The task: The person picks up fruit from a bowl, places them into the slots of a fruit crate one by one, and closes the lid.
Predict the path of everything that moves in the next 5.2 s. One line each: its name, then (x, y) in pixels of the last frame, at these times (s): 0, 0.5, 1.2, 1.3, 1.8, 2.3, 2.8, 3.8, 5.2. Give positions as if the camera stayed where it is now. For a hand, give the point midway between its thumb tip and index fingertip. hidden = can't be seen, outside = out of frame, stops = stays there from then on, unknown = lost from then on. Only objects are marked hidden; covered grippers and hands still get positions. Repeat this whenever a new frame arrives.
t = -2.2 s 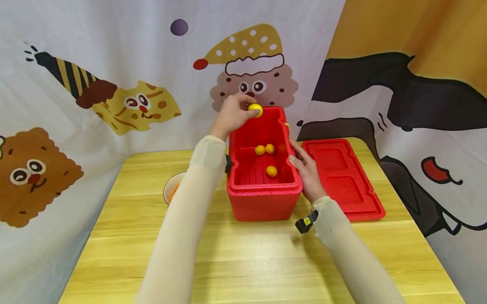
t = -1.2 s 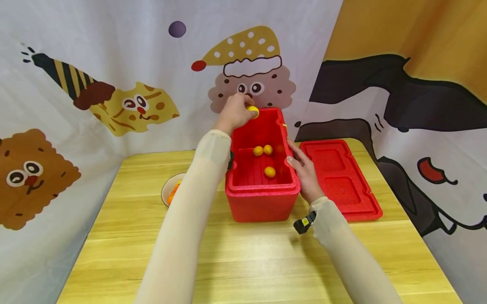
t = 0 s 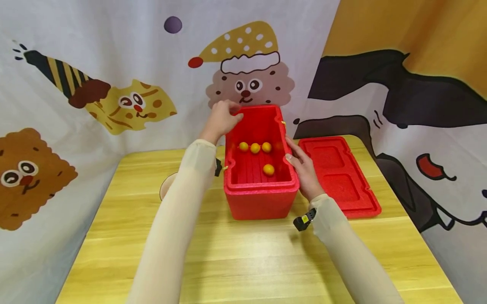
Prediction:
left hand: (243, 110) (235, 120) (216, 146) (214, 149) (203, 168) (195, 181) (193, 187) (193, 189) (188, 179)

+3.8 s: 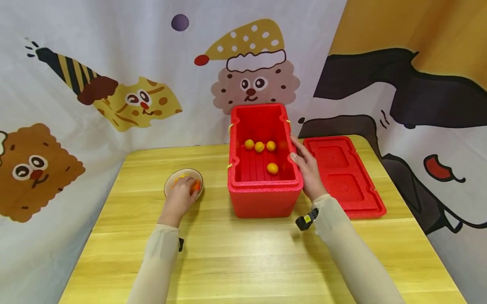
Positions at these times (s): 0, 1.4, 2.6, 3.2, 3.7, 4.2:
orange-red apricot: (195, 186) (192, 177) (204, 125) (227, 102) (244, 90) (255, 92)
left hand: (197, 186) (193, 176) (203, 121) (225, 98) (244, 87) (255, 88)

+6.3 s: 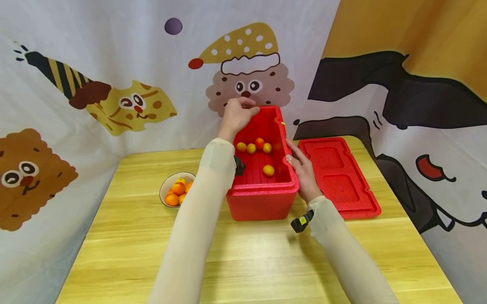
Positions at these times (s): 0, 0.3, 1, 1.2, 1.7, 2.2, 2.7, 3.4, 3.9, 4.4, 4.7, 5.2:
left hand: (258, 106) (259, 105) (231, 103) (224, 107) (209, 127) (192, 146) (178, 162) (170, 180) (175, 186) (179, 187) stops

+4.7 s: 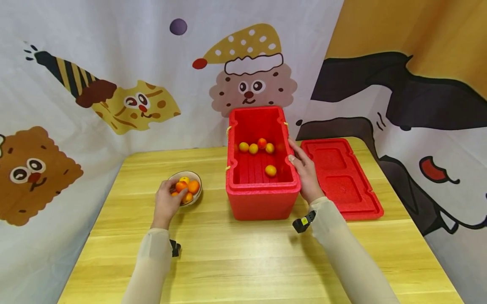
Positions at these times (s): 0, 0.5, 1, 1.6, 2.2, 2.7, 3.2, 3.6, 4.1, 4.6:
orange-red apricot: (181, 187) (180, 187) (179, 186) (177, 171) (188, 136) (202, 113) (224, 94) (241, 90) (253, 97) (252, 106)
left hand: (183, 186) (182, 185) (181, 184) (179, 169) (189, 133) (204, 111) (225, 91) (242, 88) (252, 94) (252, 102)

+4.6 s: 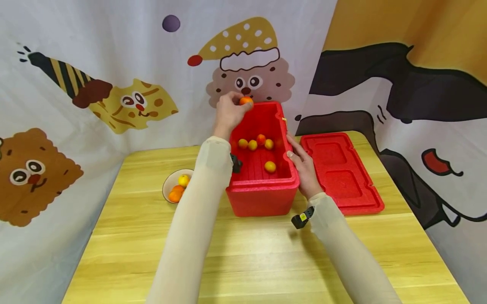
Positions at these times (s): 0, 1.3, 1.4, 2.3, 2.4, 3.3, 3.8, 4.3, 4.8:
orange-red apricot: (246, 103) (244, 136) (245, 154) (237, 166) stops
left hand: (249, 99) (240, 110) (237, 110) (223, 103) (213, 108) (179, 156) (184, 170) (189, 179) (193, 182)

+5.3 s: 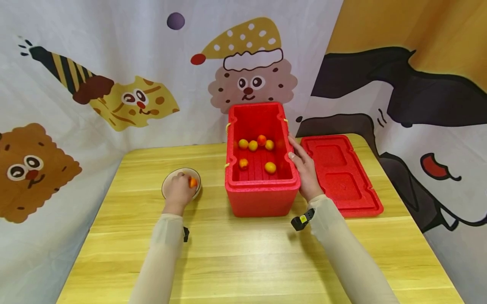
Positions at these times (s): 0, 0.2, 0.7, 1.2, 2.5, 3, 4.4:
orange-red apricot: (193, 182) (193, 182) (193, 181) (187, 173) (198, 123) (211, 104) (249, 103)
left hand: (193, 185) (193, 183) (193, 182) (188, 172) (197, 122) (211, 103) (249, 98)

